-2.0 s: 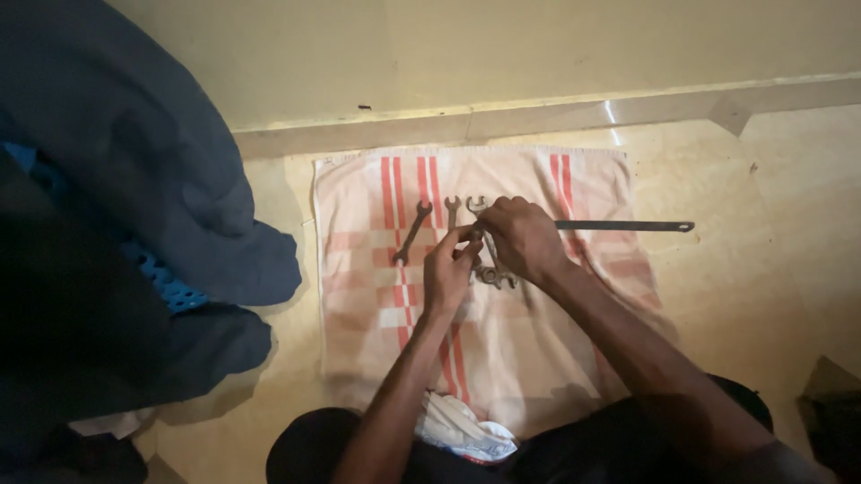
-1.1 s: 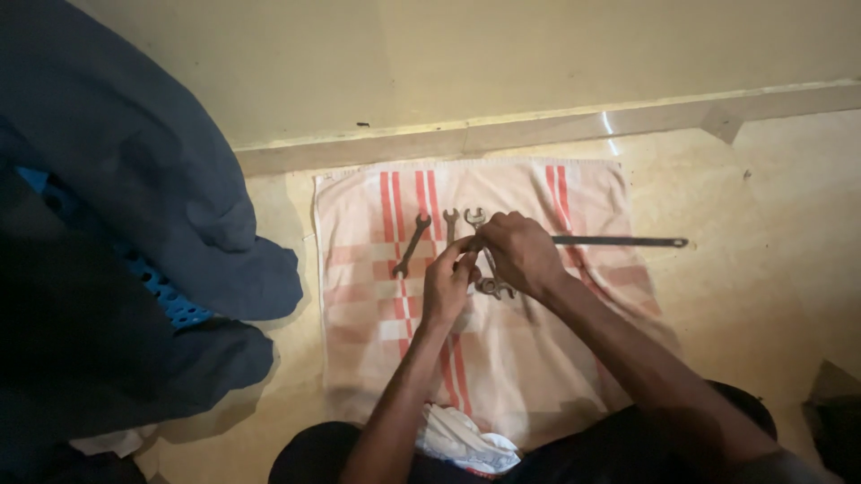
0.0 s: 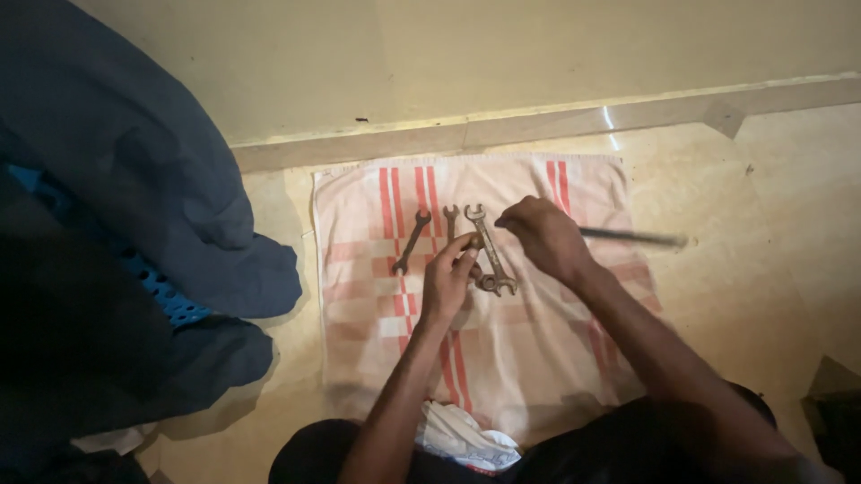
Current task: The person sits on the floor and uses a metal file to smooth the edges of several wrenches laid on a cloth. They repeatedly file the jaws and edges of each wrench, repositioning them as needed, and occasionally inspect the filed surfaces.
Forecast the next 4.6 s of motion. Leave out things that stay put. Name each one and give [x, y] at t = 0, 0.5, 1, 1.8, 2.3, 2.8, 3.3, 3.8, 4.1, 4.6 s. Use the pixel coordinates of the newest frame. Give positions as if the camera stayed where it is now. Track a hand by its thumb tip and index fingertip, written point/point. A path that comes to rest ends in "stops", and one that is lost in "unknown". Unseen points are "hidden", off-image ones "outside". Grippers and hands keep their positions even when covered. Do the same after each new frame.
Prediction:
long flat dark-green metal blade (file): [589, 233] [558, 248] [571, 222] [569, 244] [583, 232] [579, 227] [582, 238] [581, 233] [580, 232] [589, 245]
right hand: [507, 225]/[503, 223] [504, 233]/[500, 228] [489, 236]/[487, 232] [483, 241]/[479, 238] [486, 237]/[485, 235] [487, 242]/[484, 239] [485, 242]/[483, 239] [489, 245]/[484, 238] [486, 241]/[482, 235] [513, 249]/[501, 249]

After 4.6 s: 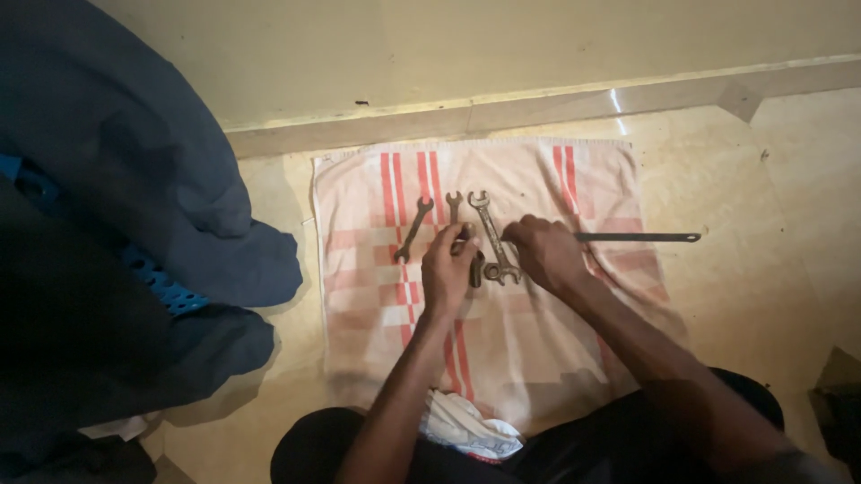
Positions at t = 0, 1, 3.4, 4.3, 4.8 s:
long flat dark-green metal blade (file): [599, 237] [597, 294] [597, 294] [572, 244] [570, 218]
rusty tubular socket wrench: [474, 258] [479, 299] [479, 299] [461, 260] [469, 231]
left hand: [477, 239]/[467, 228] [526, 361]/[510, 363] [622, 468]/[597, 449] [477, 268]/[455, 262] [464, 252]/[469, 243]
right hand: [519, 239]/[506, 238] [580, 375]/[615, 373] outside [529, 253]/[526, 243] [539, 209]/[534, 202]

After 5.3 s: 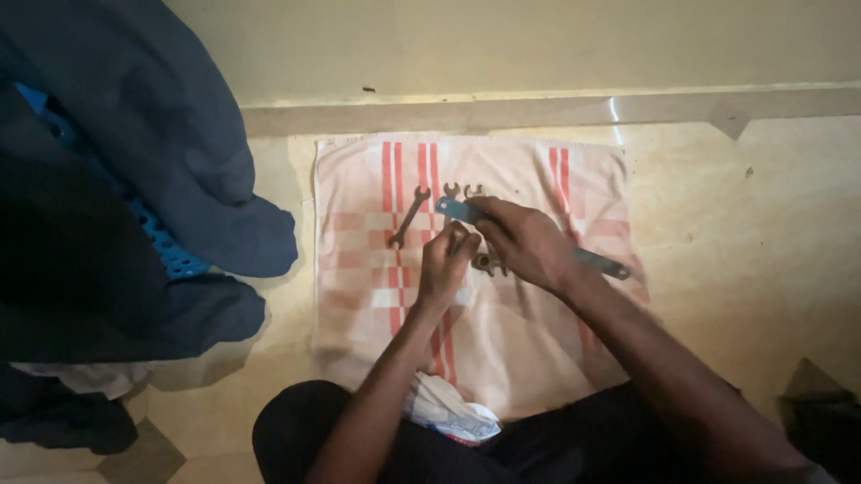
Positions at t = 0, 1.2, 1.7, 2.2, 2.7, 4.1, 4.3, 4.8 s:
long flat dark-green metal blade (file): [533, 238] [551, 260] [548, 261] [554, 256] [550, 183] [612, 177] stops
rusty tubular socket wrench: [455, 238] [468, 252] [471, 252] [465, 242] [470, 239] [477, 242] stops
left hand: [474, 237]/[470, 249] [481, 244]/[481, 231] [485, 245]/[481, 231] [477, 235]/[476, 230] [480, 226]/[479, 219] [487, 238]/[487, 222] stops
right hand: [483, 225]/[472, 202] [487, 246]/[476, 222] [492, 247]/[480, 219] [498, 237]/[485, 219] [558, 176]/[555, 163] [528, 206]/[521, 200] [516, 210]/[521, 198] [507, 214]/[504, 216]

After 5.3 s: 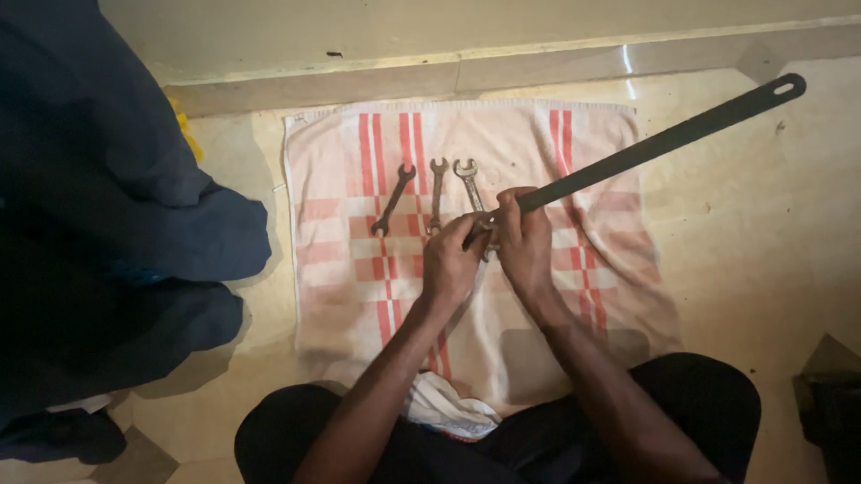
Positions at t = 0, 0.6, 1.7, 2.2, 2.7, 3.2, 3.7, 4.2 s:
long flat dark-green metal blade (file): [632, 156] [623, 182] [650, 241] [619, 252] [596, 277] [592, 282] [575, 295] [570, 297]
left hand: [487, 232]/[486, 215] [485, 233]/[483, 214] [486, 225]/[482, 218] [479, 223]/[470, 216] [481, 221]/[469, 217] [477, 221]/[467, 216] [482, 216]/[472, 216] [479, 219]/[473, 215]
right hand: [507, 198]/[502, 201] [508, 202]/[498, 208] [524, 210]/[508, 207] [504, 218]/[496, 212] [500, 219]/[489, 204] [494, 220]/[487, 206] stops

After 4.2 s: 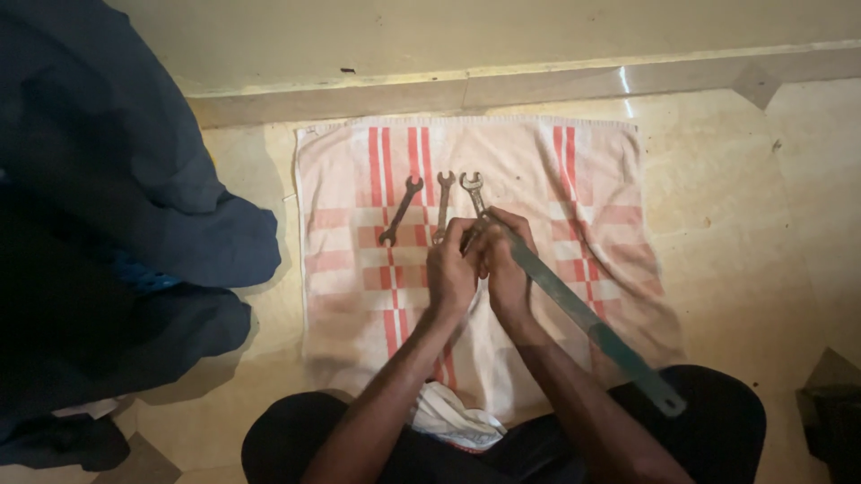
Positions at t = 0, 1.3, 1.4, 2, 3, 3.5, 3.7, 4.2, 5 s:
long flat dark-green metal blade (file): [573, 308] [575, 306] [580, 302] [578, 304] [530, 204] [535, 177] [527, 183] [516, 204] [545, 196]
left hand: [485, 231]/[479, 227] [478, 229]/[476, 215] [479, 230]/[477, 212] [476, 228]/[475, 209] [482, 233]/[479, 219] [468, 221]/[476, 209] [467, 220]/[474, 205] [472, 224]/[472, 209] [473, 225]/[468, 209]
right hand: [496, 232]/[490, 214] [495, 232]/[490, 216] [496, 229]/[491, 211] [492, 226]/[486, 210] [521, 227]/[534, 205] [543, 186]/[527, 162] [519, 183]/[518, 172] [476, 210]/[469, 204] [495, 199]/[486, 195]

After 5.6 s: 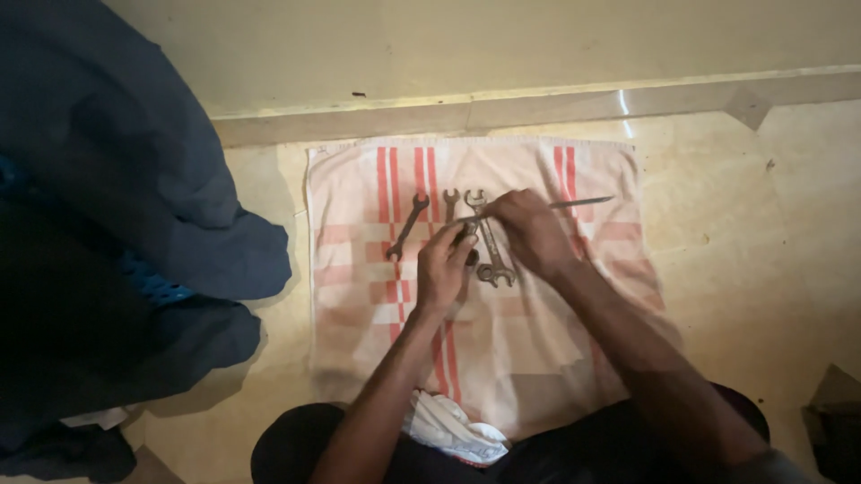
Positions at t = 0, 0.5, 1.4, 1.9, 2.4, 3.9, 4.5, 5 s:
long flat dark-green metal blade (file): [535, 208] [549, 198] [538, 190] [535, 197] [552, 213] [548, 257] [547, 259] [551, 265]
right hand: [501, 218]/[484, 212] [509, 210]/[501, 204] [507, 211]/[495, 206] [502, 216]/[491, 212] [525, 214]/[519, 210] [478, 227]/[459, 195] [480, 225]/[462, 195] [483, 225]/[465, 198]

